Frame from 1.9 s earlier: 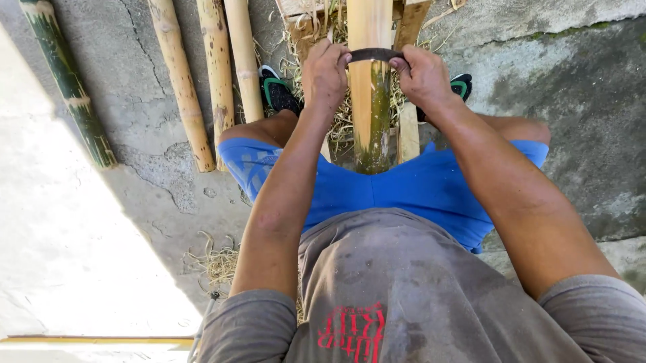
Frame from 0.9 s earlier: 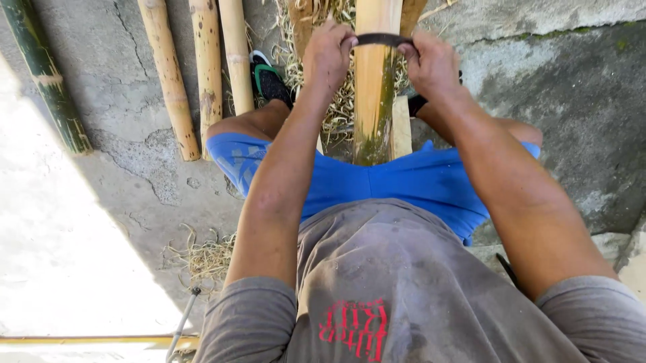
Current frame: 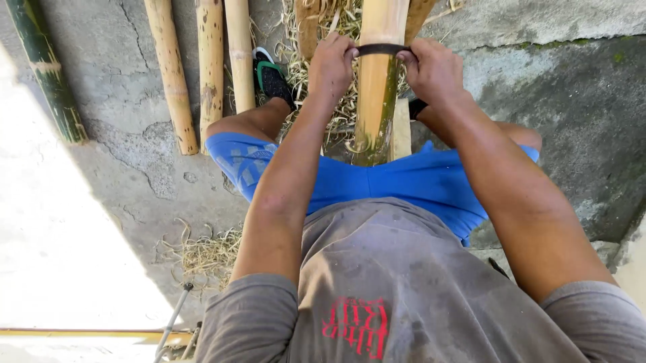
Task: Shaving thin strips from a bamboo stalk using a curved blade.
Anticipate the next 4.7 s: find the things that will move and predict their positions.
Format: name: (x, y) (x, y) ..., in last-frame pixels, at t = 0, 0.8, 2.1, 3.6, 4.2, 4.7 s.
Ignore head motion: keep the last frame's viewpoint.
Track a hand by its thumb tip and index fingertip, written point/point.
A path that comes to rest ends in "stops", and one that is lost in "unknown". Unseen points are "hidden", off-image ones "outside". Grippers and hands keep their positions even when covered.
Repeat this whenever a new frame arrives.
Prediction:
dark curved blade: (381, 48) (390, 41) (386, 36) (375, 131) (378, 113) (388, 45)
left hand: (353, 50)/(352, 53) (365, 40)/(362, 41) (362, 37)/(358, 39) (352, 130)/(353, 131) (354, 113)/(352, 114) (364, 46)/(361, 48)
right hand: (399, 54)/(413, 59) (408, 48)/(419, 55) (400, 48)/(409, 59) (395, 133)/(401, 135) (394, 117)/(405, 123) (403, 55)/(411, 66)

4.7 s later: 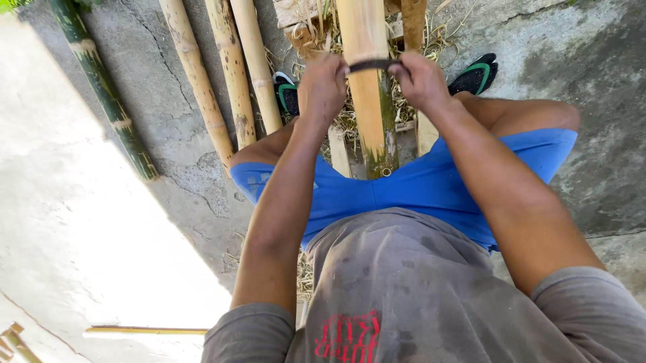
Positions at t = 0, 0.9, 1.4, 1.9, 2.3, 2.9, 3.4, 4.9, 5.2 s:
dark curved blade: (371, 64) (387, 129) (381, 79) (381, 115) (378, 75) (385, 165) (378, 52) (385, 137) (392, 168)
left hand: (345, 72)/(343, 74) (361, 138)/(360, 138) (353, 83)/(352, 86) (359, 125)/(357, 125) (352, 79)/(350, 79) (362, 167)/(362, 164) (356, 53)/(353, 55) (366, 133)/(367, 131) (367, 165)/(366, 165)
right hand: (391, 69)/(403, 76) (404, 130)/(412, 132) (394, 84)/(405, 87) (401, 118)/(411, 121) (394, 78)/(407, 84) (403, 161)/(413, 160) (395, 58)/(401, 61) (401, 128)/(407, 130) (405, 164)/(411, 163)

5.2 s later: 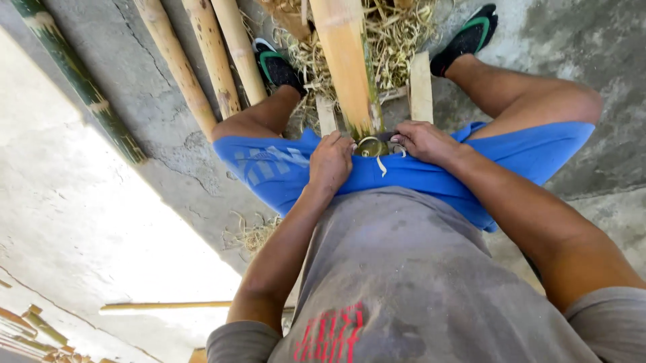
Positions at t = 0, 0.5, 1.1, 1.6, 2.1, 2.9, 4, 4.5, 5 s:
dark curved blade: (378, 139) (378, 101) (362, 15) (378, 143) outside outside (358, 109) outside (339, 60)
thick partly shaved bamboo stalk: (349, 65) (349, 65) (349, 65) (349, 65) (353, 25) (341, 28) (346, 50) stops
left hand: (351, 138)/(350, 138) (354, 108)/(353, 106) (333, 29)/(328, 32) (352, 139)/(353, 140) (393, 64)/(335, 43) (354, 60)/(326, 36) (332, 112)/(333, 110) outside (314, 76)/(314, 73)
right hand: (392, 134)/(398, 132) (392, 104)/(396, 105) (392, 25)/(390, 29) (395, 132)/(404, 131) outside outside (374, 107)/(388, 108) outside (360, 73)/(378, 75)

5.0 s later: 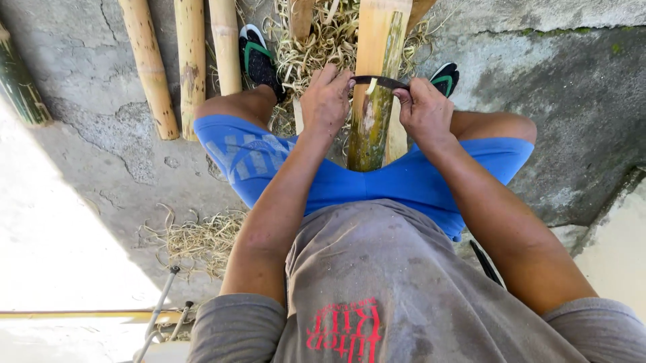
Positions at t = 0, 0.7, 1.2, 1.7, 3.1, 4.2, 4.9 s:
dark curved blade: (378, 81) (382, 19) (358, 144) (385, 28) (396, 17) (399, 19) (380, 140)
left hand: (350, 88)/(350, 86) (351, 25)/(351, 22) (334, 137)/(337, 134) (351, 33)/(353, 35) (368, 21)/(363, 23) (377, 19)/(370, 17) (365, 138)/(362, 137)
right hand: (394, 98)/(409, 104) (399, 29)/(421, 37) (382, 145)/(386, 147) (408, 36)/(420, 45) (412, 28)/(423, 36) (414, 30)/(425, 38) (392, 142)/(402, 143)

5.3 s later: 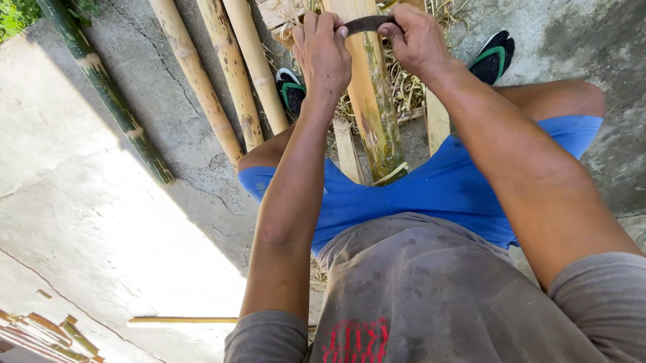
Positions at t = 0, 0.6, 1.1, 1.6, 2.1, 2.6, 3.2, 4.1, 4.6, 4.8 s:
dark curved blade: (367, 23) (393, 153) (363, 30) (385, 132) (364, 78) (384, 100) (387, 80) (374, 41) (398, 154) (384, 83)
left hand: (343, 30)/(340, 26) (374, 153)/(370, 150) (339, 41)/(334, 40) (366, 138)/(360, 137) (342, 85)/(337, 89) (360, 107)/(355, 104) (364, 93)/(358, 92) (353, 50)/(346, 49) (381, 160)/(375, 157) (364, 93)/(359, 91)
right hand: (379, 24)/(394, 24) (404, 147)/(415, 146) (377, 36)/(395, 37) (399, 136)/(410, 136) (377, 84)/(394, 86) (397, 104)/(406, 105) (395, 89)/(403, 90) (384, 47)/(392, 50) (409, 152)/(411, 148) (397, 87)/(400, 86)

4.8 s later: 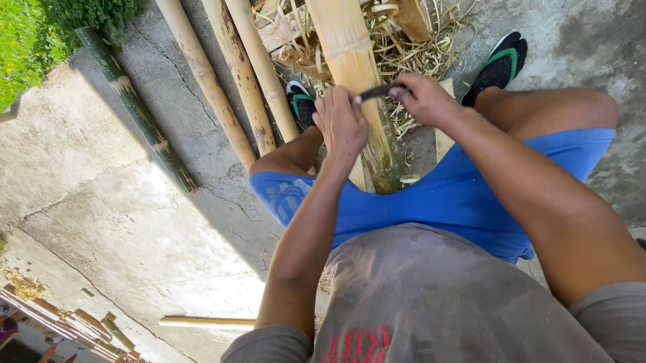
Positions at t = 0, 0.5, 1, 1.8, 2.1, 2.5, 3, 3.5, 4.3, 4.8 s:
dark curved blade: (378, 91) (377, 72) (397, 167) (376, 60) (394, 131) (392, 152) (378, 123) (383, 138) (388, 179) (363, 44)
left hand: (357, 102)/(352, 100) (357, 79)/(349, 76) (378, 172)/(373, 168) (358, 67)/(348, 60) (379, 141)/(371, 137) (371, 161)/(366, 159) (358, 135)/(352, 132) (362, 147)/(357, 148) (368, 184)/(362, 182) (343, 59)/(334, 43)
right hand: (392, 94)/(397, 93) (386, 78)/(393, 84) (406, 165)/(410, 164) (385, 69)/(389, 73) (403, 135)/(405, 137) (404, 152)/(408, 149) (393, 126)/(400, 124) (398, 140)/(407, 137) (401, 179)/(406, 177) (376, 50)/(382, 47)

